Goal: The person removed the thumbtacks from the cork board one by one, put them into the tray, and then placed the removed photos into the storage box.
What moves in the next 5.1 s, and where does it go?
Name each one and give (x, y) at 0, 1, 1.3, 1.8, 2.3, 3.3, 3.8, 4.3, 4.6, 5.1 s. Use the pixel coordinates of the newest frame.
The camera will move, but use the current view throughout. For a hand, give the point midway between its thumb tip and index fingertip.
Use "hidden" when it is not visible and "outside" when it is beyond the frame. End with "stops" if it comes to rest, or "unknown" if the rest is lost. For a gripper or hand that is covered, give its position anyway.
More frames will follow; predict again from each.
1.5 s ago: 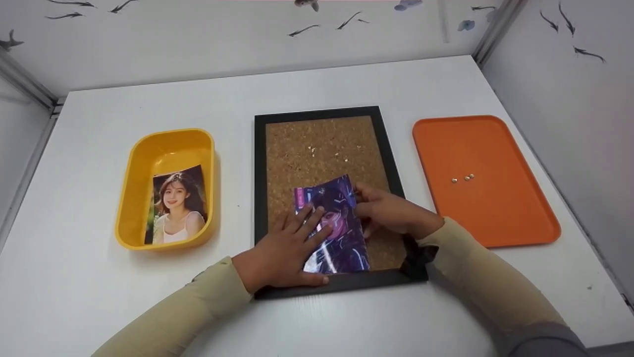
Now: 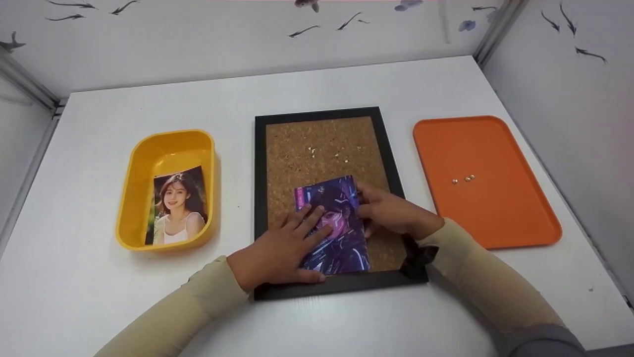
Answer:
purple cyberpunk portrait photo: (332, 226) (330, 226) (330, 226) (330, 225) (330, 226) (330, 224) (328, 210) (325, 196) (320, 190) (305, 185)
left hand: (335, 250) (188, 184) (138, 182) (155, 203) (152, 208) stops
right hand: (350, 202) (350, 202) (351, 202) (351, 202) (350, 201) (351, 198) (353, 186) (349, 172) (342, 168) (327, 162)

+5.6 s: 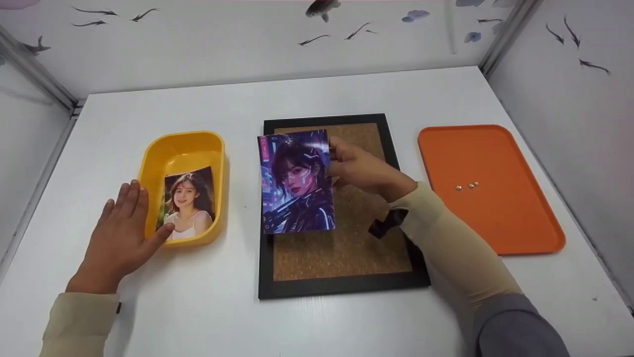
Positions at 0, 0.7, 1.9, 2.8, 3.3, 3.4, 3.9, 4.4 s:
purple cyberpunk portrait photo: (296, 181) (258, 184) (219, 180) (189, 179) (181, 177) (179, 178) (174, 187) (176, 189)
right hand: (319, 159) (281, 162) (245, 159) (213, 159) (204, 158) (203, 159) (197, 173) (199, 174)

